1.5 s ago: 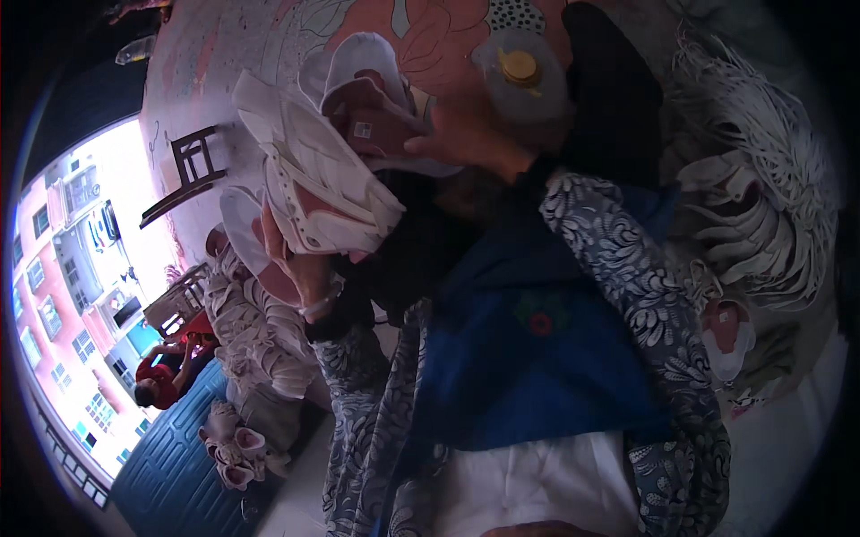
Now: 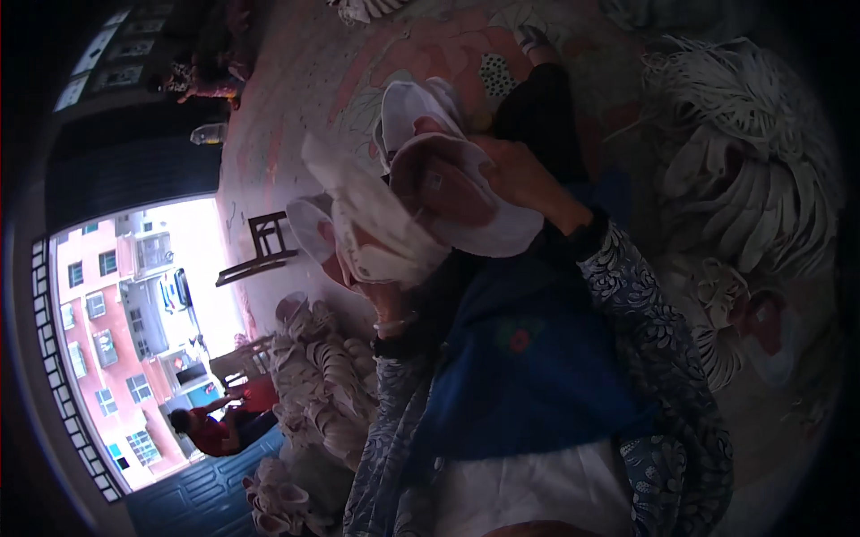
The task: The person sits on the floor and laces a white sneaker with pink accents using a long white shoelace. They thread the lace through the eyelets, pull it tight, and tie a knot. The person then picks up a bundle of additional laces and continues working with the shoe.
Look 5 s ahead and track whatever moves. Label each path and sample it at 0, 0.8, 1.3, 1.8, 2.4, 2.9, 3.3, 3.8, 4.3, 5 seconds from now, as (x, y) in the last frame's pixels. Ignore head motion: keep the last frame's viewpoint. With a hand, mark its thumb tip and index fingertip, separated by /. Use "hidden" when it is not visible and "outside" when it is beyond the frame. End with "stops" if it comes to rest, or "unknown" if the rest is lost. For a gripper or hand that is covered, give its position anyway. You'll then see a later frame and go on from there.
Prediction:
white sneaker upper with pink accents: (374, 222) (418, 154) (418, 159) (402, 190) (421, 140) (424, 141) (405, 147) (422, 135) (432, 141) (430, 141)
white shoe upper with pink lining: (460, 195) (539, 166) (461, 104) hidden hidden hidden hidden hidden hidden hidden
left hand: (375, 231)/(346, 226) (445, 189)/(395, 158) (453, 196)/(409, 155) (434, 217)/(408, 189) (460, 189)/(424, 146) (445, 177)/(410, 136) (437, 182)/(395, 153) (461, 191)/(436, 144) (469, 189)/(437, 143) (446, 188)/(475, 213)
right hand: (482, 164)/(464, 140) (488, 120)/(477, 100) (518, 106)/(505, 86) (466, 155)/(457, 104) (457, 137)/(437, 111) (455, 148)/(448, 121) (463, 154)/(437, 138) (477, 138)/(453, 123) (469, 144)/(452, 130) (469, 161)/(455, 135)

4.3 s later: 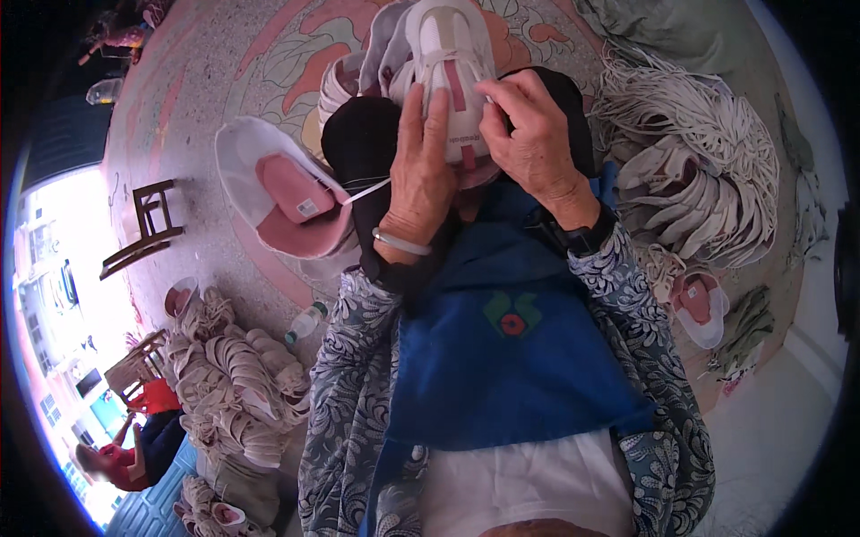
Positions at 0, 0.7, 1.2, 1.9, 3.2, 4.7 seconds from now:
white sneaker upper with pink accents: (451, 89) (451, 87) (386, 105) stops
left hand: (458, 154)/(448, 92) (451, 150)/(466, 184) (410, 161)/(425, 171) (415, 91)/(430, 100) (283, 91)/(307, 85) (289, 181)/(304, 182)
right hand: (490, 103)/(479, 82) (481, 123)/(477, 88) (523, 201)/(524, 195) (445, 266)/(429, 235) (446, 248)/(441, 238) (403, 243)/(381, 231)

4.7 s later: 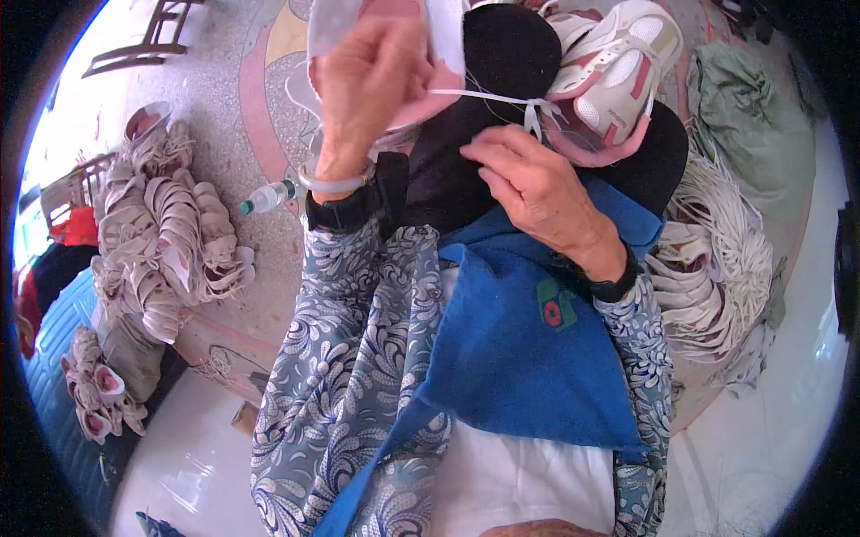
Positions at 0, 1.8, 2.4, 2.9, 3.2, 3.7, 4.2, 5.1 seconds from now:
tied stack of white and pink shoe uppers: (390, 47) outside outside outside outside outside outside outside
left hand: (414, 29)/(420, 44) outside unknown
right hand: (488, 175)/(476, 149) (536, 33)/(534, 28) outside outside outside outside outside outside

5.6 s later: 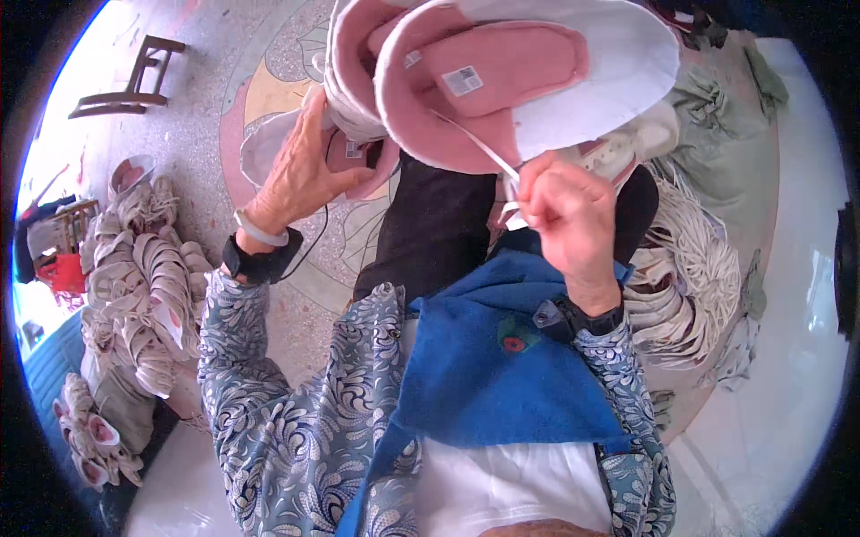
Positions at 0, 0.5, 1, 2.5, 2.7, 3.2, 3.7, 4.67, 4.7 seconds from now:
white sneaker upper with pink accents: (626, 150) (626, 150) (626, 150) (626, 150) (626, 150) (626, 150) (626, 150) (568, 196) (570, 193)
tied stack of white and pink shoe uppers: (490, 78) (473, 93) (442, 86) (472, 93) (428, 146) (428, 134) (376, 134) (383, 125) (383, 125)
left hand: (369, 167)/(340, 82) (318, 103)/(291, 54) (336, 163)/(330, 158) (263, 206)/(258, 190) (243, 237)/(240, 219) (372, 120)/(372, 73) (313, 116)/(308, 90) (506, 177)/(511, 150) (504, 177)/(508, 149)
right hand: (539, 186)/(530, 205) (537, 199)/(528, 228) (556, 146)/(547, 185) (521, 183)/(524, 224) (485, 236)/(488, 244) (448, 225)/(462, 222) (434, 233)/(444, 225) (553, 218)/(583, 179) (559, 218)/(586, 178)

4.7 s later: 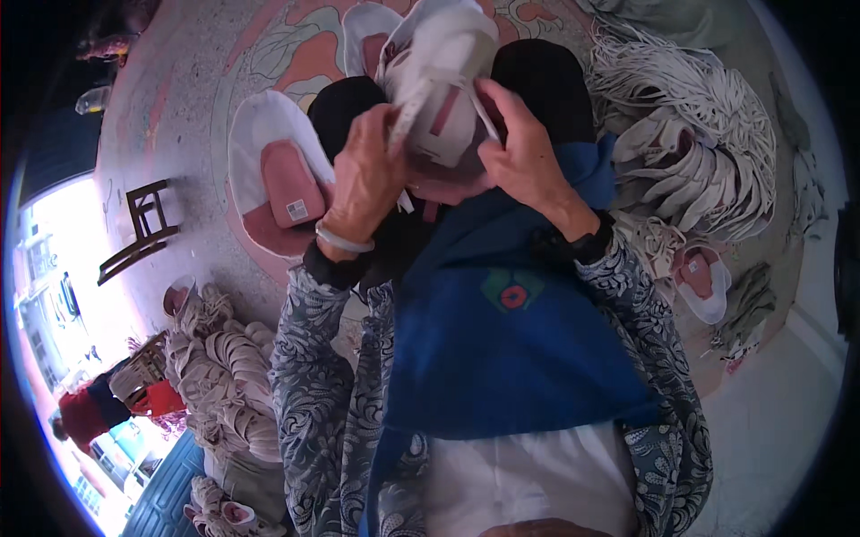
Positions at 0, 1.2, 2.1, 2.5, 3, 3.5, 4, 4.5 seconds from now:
white sneaker upper with pink accents: (443, 107) (449, 61) (442, 70) (454, 67) (443, 49) stops
bundle of white shoelaces: (699, 102) (699, 102) (712, 105) (721, 116) (724, 108) (723, 158) (590, 136) (586, 127)
left hand: (407, 132)/(393, 109) (410, 120)/(406, 61) (399, 142)/(400, 79) (411, 132)/(422, 91) (604, 356)/(593, 316) outside/(573, 508) outside outside/(662, 510)
right hand: (487, 136)/(484, 82) (486, 89)/(489, 67) (726, 105)/(731, 108) (708, 145)/(711, 141) (785, 163)/(781, 159) (776, 197)/(772, 184) (629, 138)/(618, 146) (568, 168)/(614, 111)

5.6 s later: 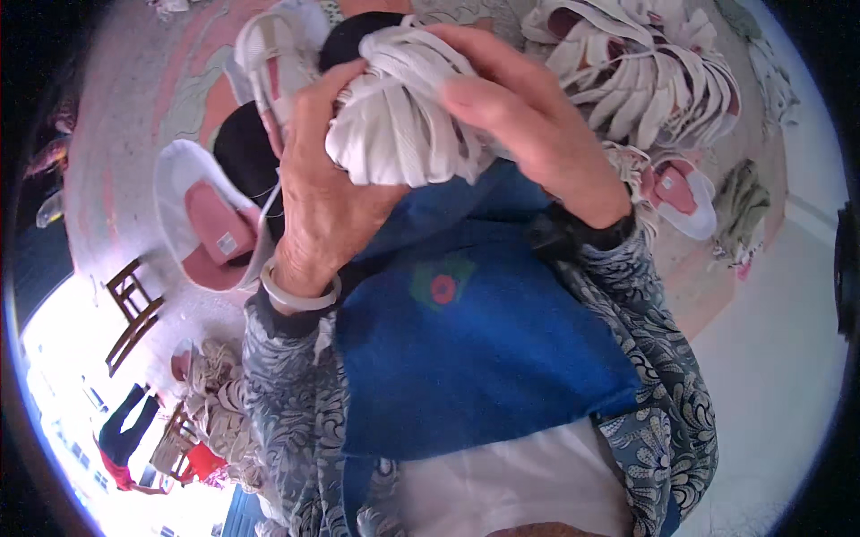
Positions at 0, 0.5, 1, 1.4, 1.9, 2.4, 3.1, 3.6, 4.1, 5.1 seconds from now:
bundle of white shoelaces: (410, 107) (395, 106) (427, 121) (434, 129) (353, 252) (364, 222) (361, 199) (322, 222) (333, 212) (369, 202)
white shoelace: hidden hidden hidden hidden (316, 232) (368, 143) (587, 100) (484, 113) (484, 113) hidden
white shoelace: hidden hidden hidden hidden hidden hidden hidden hidden (283, 260) (437, 12)
left hand: (421, 157)/(355, 66) (418, 212)/(353, 88) (421, 199)/(348, 86) (367, 196)/(315, 112) (327, 275)/(304, 217) (337, 302)/(297, 231) (309, 277)/(286, 221) (342, 277)/(292, 211) (337, 269)/(293, 207) (333, 281)/(308, 236)
right hand: (437, 103)/(417, 47) (564, 155)/(560, 89) (480, 128)/(485, 95) (462, 154)/(471, 116) (417, 204)/(389, 189) (431, 81)/(405, 69) (666, 85)/(661, 67) (316, 262)/(288, 245) (300, 260)/(292, 251) unknown

